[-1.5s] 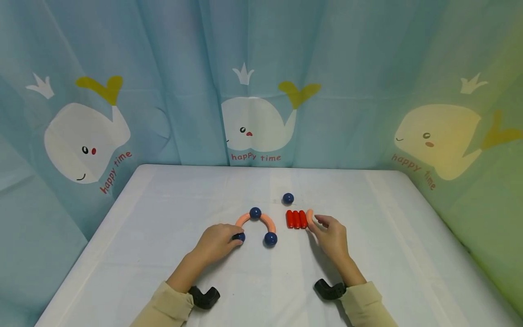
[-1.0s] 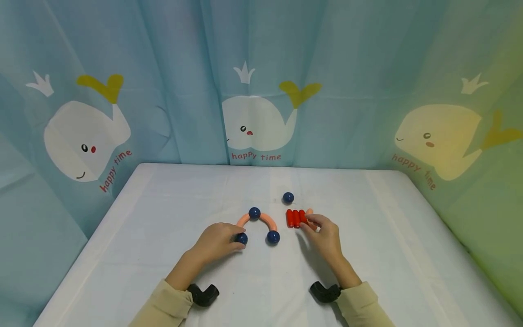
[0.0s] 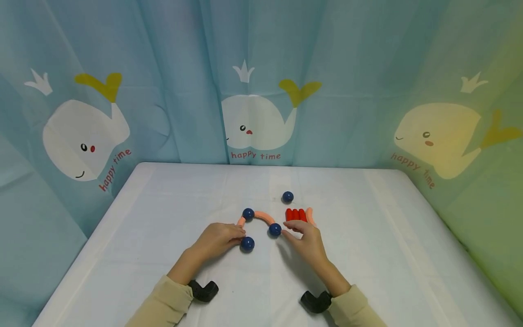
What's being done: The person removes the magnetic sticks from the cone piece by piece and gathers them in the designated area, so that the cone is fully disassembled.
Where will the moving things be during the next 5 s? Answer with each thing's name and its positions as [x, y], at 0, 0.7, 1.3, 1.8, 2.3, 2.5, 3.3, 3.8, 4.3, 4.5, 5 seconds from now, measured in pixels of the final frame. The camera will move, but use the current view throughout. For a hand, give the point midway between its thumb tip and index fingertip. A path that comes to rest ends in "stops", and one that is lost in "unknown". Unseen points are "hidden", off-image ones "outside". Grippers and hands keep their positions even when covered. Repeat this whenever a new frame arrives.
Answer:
curved peach magnetic stick: [240, 225] [244, 237] [243, 239] [243, 238] [243, 238] [242, 238] [243, 237] [243, 238] [245, 241] stops
curved peach magnetic stick: [265, 216] [259, 217] [257, 216] stops
dark blue magnetic ball: [248, 244] [260, 248] [266, 246] [299, 214] [304, 200] [303, 199] stops
dark blue magnetic ball: [248, 214] [242, 222] [242, 222] [240, 222] [240, 222] [240, 222] [240, 222] [239, 222] stops
dark blue magnetic ball: [275, 230] [273, 222] [273, 222] [271, 221] stops
left hand: [255, 240] [262, 251] [261, 249] [260, 248] [260, 248] [261, 248] [260, 248] [258, 251] [264, 250] [265, 251] [254, 225]
right hand: [293, 229] [270, 249] [274, 247] [309, 215] [313, 200] [313, 199] [311, 197] [314, 205] [289, 225] [280, 231] [266, 244]

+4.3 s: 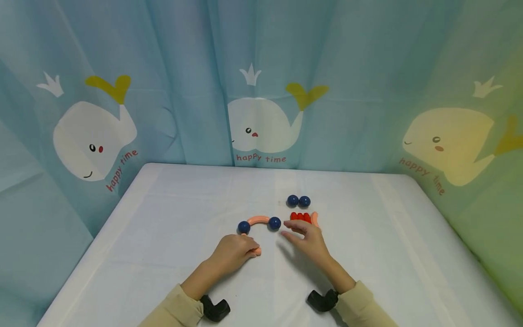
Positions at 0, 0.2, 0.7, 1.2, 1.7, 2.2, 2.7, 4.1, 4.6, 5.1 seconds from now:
curved peach magnetic stick: [249, 244] [250, 246] [250, 247] [249, 247] [262, 249] [292, 238] [322, 221] stops
dark blue magnetic ball: [244, 227] [243, 228] [245, 229] [245, 229] [243, 229] [244, 230] [244, 231] [247, 235] [252, 239] [257, 245]
left hand: [268, 254] [269, 255] [258, 228] [257, 228] [257, 228] [257, 229] [257, 230] [260, 235] [266, 241] [270, 248]
right hand: [294, 230] [284, 235] [270, 247] [265, 253] [278, 255] [307, 245] [337, 228] [338, 226] [302, 230] [278, 238]

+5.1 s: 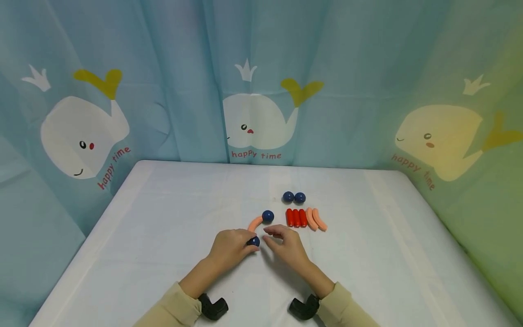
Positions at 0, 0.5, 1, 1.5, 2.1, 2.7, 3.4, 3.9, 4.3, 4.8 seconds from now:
curved peach magnetic stick: [255, 223] [254, 226] [248, 231] [245, 238] [245, 240] [245, 240] [245, 240] [245, 240] [246, 240] [249, 242]
dark blue magnetic ball: [253, 242] [254, 243] [254, 246] [257, 251] [268, 245] [304, 205] [313, 198] stops
dark blue magnetic ball: [268, 216] [267, 217] [258, 217] [249, 221] [244, 223] stops
left hand: [267, 245] [257, 239] [257, 238] [262, 247] [263, 250] [262, 250] [262, 249] [262, 249] [264, 250] [269, 247]
right hand: [274, 235] [264, 244] [262, 246] [264, 252] [277, 244] [313, 205] [323, 197] [325, 195] [316, 203] [287, 228]

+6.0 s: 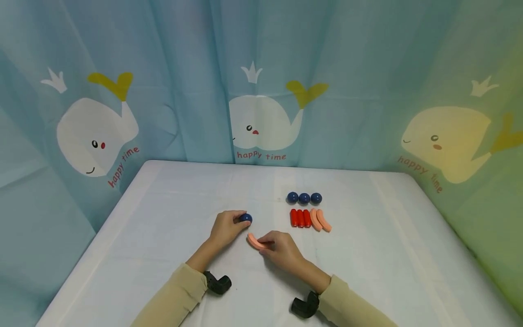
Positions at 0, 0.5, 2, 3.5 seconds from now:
curved peach magnetic stick: [255, 243] [287, 235] [330, 218] [328, 217]
dark blue magnetic ball: [246, 219] [258, 212] [277, 195] [282, 196]
left hand: [259, 218] [271, 210] [290, 194] [295, 195]
right hand: [269, 246] [301, 239] [343, 220] [341, 220]

